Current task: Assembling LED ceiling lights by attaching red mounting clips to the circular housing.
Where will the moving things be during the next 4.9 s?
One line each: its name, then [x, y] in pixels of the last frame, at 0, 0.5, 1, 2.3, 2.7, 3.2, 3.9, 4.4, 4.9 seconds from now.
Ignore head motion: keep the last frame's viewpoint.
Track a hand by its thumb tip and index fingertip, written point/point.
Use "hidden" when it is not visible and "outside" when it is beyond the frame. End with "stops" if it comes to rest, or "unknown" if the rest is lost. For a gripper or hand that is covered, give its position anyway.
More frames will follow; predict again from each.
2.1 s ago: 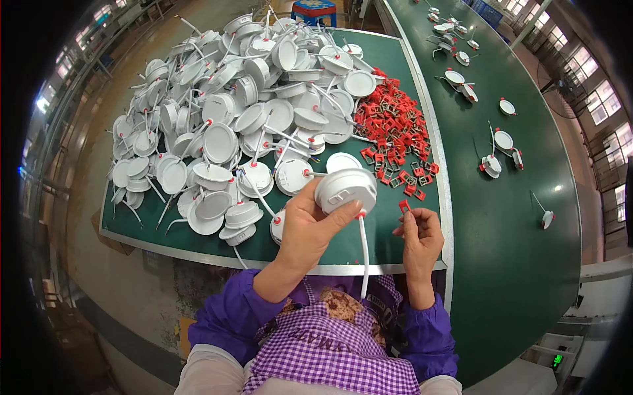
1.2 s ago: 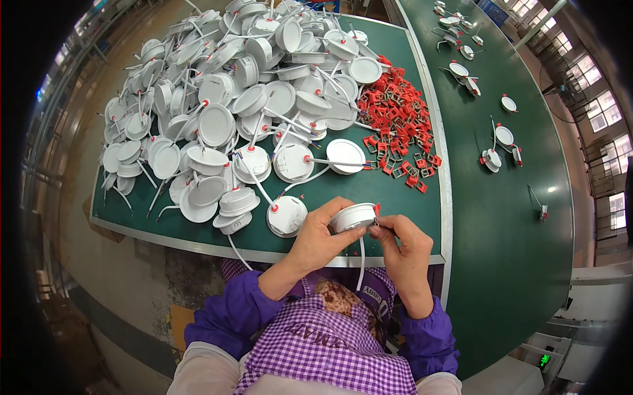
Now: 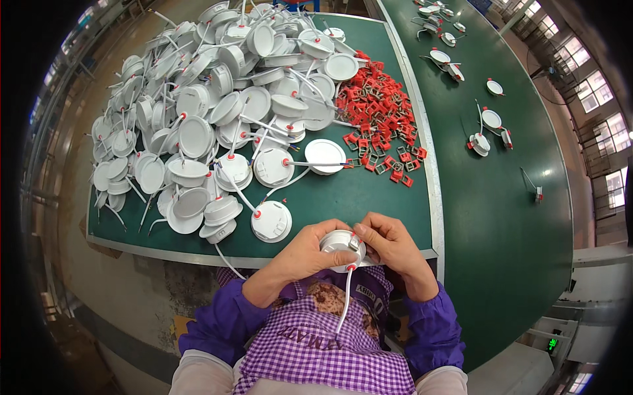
round white LED light with cable: [341, 247] [337, 233] [344, 240] [338, 229] [329, 231] [326, 240] [336, 259] [486, 188] [510, 146]
round white LED light with cable: [271, 221] [271, 221] [271, 221] [271, 221] [271, 221] [271, 221] [271, 221] [271, 221] [303, 235]
red spring mounting clip: hidden [395, 190] [397, 205] [367, 217] [358, 222] [363, 228] [365, 248] hidden hidden
left hand: [354, 252]/[350, 238] [324, 219]/[325, 206] [341, 241]/[339, 224] [348, 231]/[341, 216] [350, 237]/[346, 219] [349, 251]/[346, 231] [360, 272]/[356, 251] [300, 252]/[294, 221] [310, 246]/[283, 210]
right hand: [356, 227]/[358, 238] [400, 198]/[403, 192] [396, 217]/[406, 216] [372, 228]/[375, 221] [363, 238]/[366, 229] [358, 241]/[366, 224] [359, 250]/[363, 248] [477, 211]/[473, 207] [401, 196]/[399, 189]

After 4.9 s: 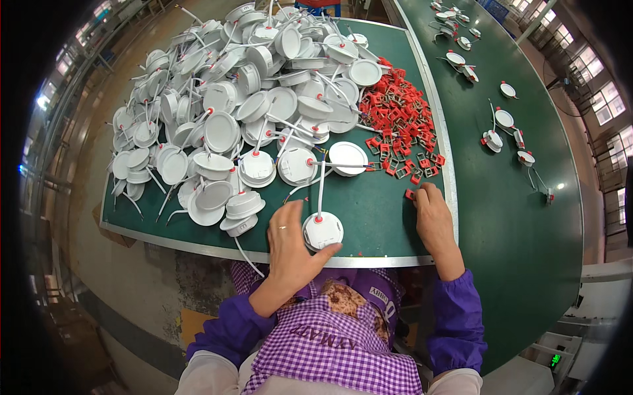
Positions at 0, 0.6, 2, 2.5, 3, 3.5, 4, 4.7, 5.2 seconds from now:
round white LED light with cable: [322, 232] [356, 235] [353, 247] [406, 234] [373, 217] [354, 238] [353, 226] [351, 230] [350, 239]
red spring mounting clip: [410, 195] [379, 220] [376, 239] hidden hidden hidden hidden hidden hidden
red spring mounting clip: hidden hidden hidden hidden [417, 176] [410, 177] [377, 215] [371, 222] [371, 232]
left hand: [328, 244]/[305, 207] [360, 241]/[349, 214] [371, 265]/[363, 241] [352, 232]/[354, 189] [381, 234]/[377, 211] [360, 244]/[358, 229] [367, 233]/[362, 217] [367, 247]/[363, 227] [367, 252]/[360, 234]
right hand: [419, 201]/[417, 194] [385, 225]/[385, 226] [374, 243]/[374, 235] [433, 229]/[432, 232] [405, 225]/[398, 224] [414, 177]/[415, 170] [389, 225]/[388, 218] [371, 238]/[377, 231] [371, 239]/[367, 220]

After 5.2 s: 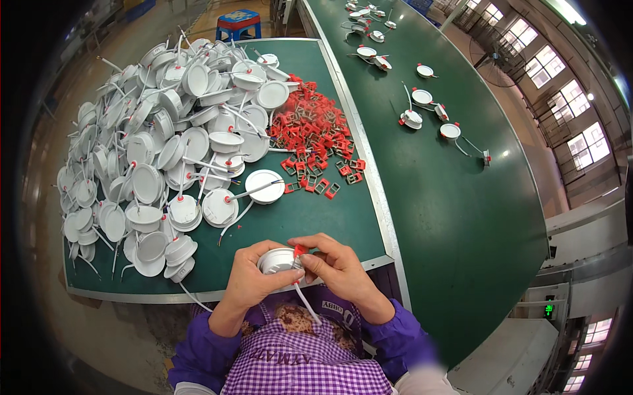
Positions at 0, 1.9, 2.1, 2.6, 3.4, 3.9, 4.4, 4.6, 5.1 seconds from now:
round white LED light with cable: [279, 263] [420, 168] stops
round white LED light with cable: [264, 186] [280, 240] [281, 241] [285, 247] [283, 271] [283, 275] [261, 253] [268, 249] [269, 245]
red spring mounting clip: hidden [301, 229] [303, 231] [306, 234] [306, 260] [299, 257] hidden hidden hidden
red spring mounting clip: hidden [292, 187] [292, 187] [292, 187] [292, 187] [292, 187] [303, 182] [296, 196] [289, 229]
left hand: [300, 272]/[291, 255] [293, 246]/[282, 232] [296, 248]/[288, 231] [298, 257]/[291, 242] [302, 280]/[294, 259] [302, 278]/[292, 263] [245, 237]/[257, 227] [259, 246]/[261, 238] [282, 250]/[274, 232]
right hand: [301, 258]/[293, 241] [308, 241]/[308, 232] [308, 245]/[309, 237] [308, 246]/[312, 245] [302, 273]/[306, 248] [303, 259]/[300, 256] [309, 192]/[306, 189] [304, 205]/[305, 199] [298, 243]/[301, 234]

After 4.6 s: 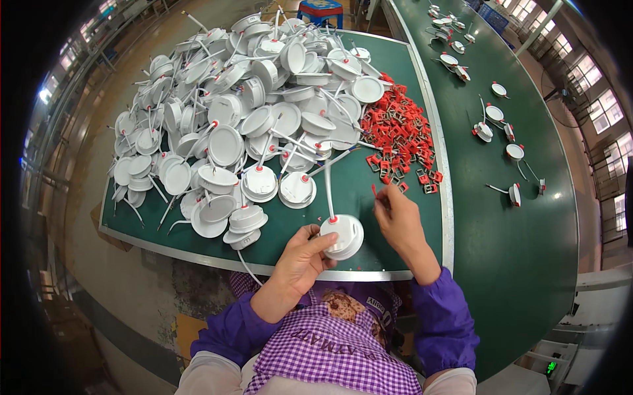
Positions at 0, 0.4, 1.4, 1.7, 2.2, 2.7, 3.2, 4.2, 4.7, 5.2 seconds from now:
round white LED light with cable: [341, 237] [341, 233] [329, 253] [347, 256] [354, 264] [517, 198] [517, 207] stops
round white LED light with cable: [297, 190] [297, 190] [297, 190] [297, 190] [297, 190] [316, 205] [340, 225] [347, 243] [351, 248] [346, 241]
red spring mounting clip: [375, 192] [366, 222] [353, 243] [359, 252] [371, 259] hidden hidden hidden hidden hidden
red spring mounting clip: hidden hidden hidden hidden hidden [397, 188] [395, 190] [382, 190] stops
left hand: [330, 231]/[331, 224] [352, 241]/[347, 222] [356, 262]/[351, 239] [362, 267]/[354, 242] [361, 278]/[362, 248] [324, 218]/[314, 181] [350, 246]/[335, 204] [354, 252]/[351, 234] [357, 253]/[357, 239] [355, 246]/[351, 231]
right hand: [379, 202]/[381, 196] [370, 237]/[375, 230] [355, 249]/[359, 249] [360, 243]/[366, 253] [376, 236]/[377, 248] [428, 202]/[428, 198] [397, 196]/[400, 188] [406, 204]/[414, 200] [416, 181]/[417, 172] [391, 208]/[393, 205]

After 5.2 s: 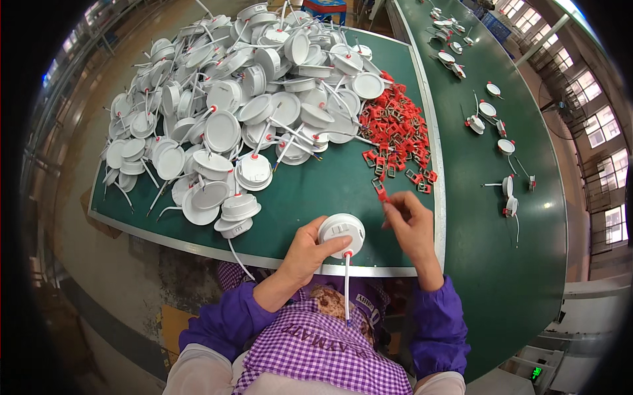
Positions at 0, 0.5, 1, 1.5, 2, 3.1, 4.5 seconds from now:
round white LED light with cable: [341, 235] [337, 226] [341, 229] [336, 240] [336, 251] [329, 232] [334, 232]
red spring mounting clip: [383, 196] [364, 226] [362, 223] [360, 239] [353, 244] hidden hidden
red spring mounting clip: [378, 185] [378, 185] [378, 185] [378, 185] [378, 185] [376, 201] [354, 227]
left hand: [350, 240]/[347, 226] [349, 232]/[343, 216] [351, 237]/[344, 225] [345, 260]/[344, 237] [351, 261]/[346, 242] [323, 225]/[318, 216] [348, 241]/[342, 224]
right hand: [387, 204]/[389, 201] [367, 238]/[371, 228] [363, 238]/[366, 234] [353, 249]/[357, 229] [353, 242]/[357, 243] [375, 208]/[382, 206] [360, 241]/[358, 233]

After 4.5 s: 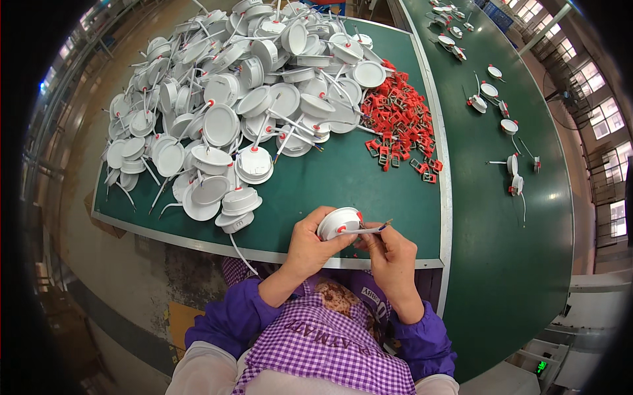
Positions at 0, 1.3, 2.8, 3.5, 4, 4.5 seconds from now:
round white LED light with cable: [339, 225] [341, 243] [526, 196] stops
round white LED light with cable: [234, 221] [234, 221] [279, 205] [325, 226] [334, 229] [335, 223]
round white LED light with cable: [241, 200] [241, 200] [275, 179] [245, 203] stops
red spring mounting clip: [360, 219] [366, 238] hidden hidden hidden hidden
red spring mounting clip: hidden hidden [393, 171] [376, 208] [370, 215] [364, 222]
left hand: [354, 234]/[347, 217] [362, 260]/[356, 238] [285, 213]/[270, 189] [328, 224]/[327, 215] [339, 229]/[333, 217] [344, 226]/[337, 213]
right hand: [367, 234]/[364, 226] [370, 235]/[372, 236] [397, 178]/[401, 168] [385, 218]/[385, 208] [380, 216]/[381, 212] [369, 231]/[369, 223]

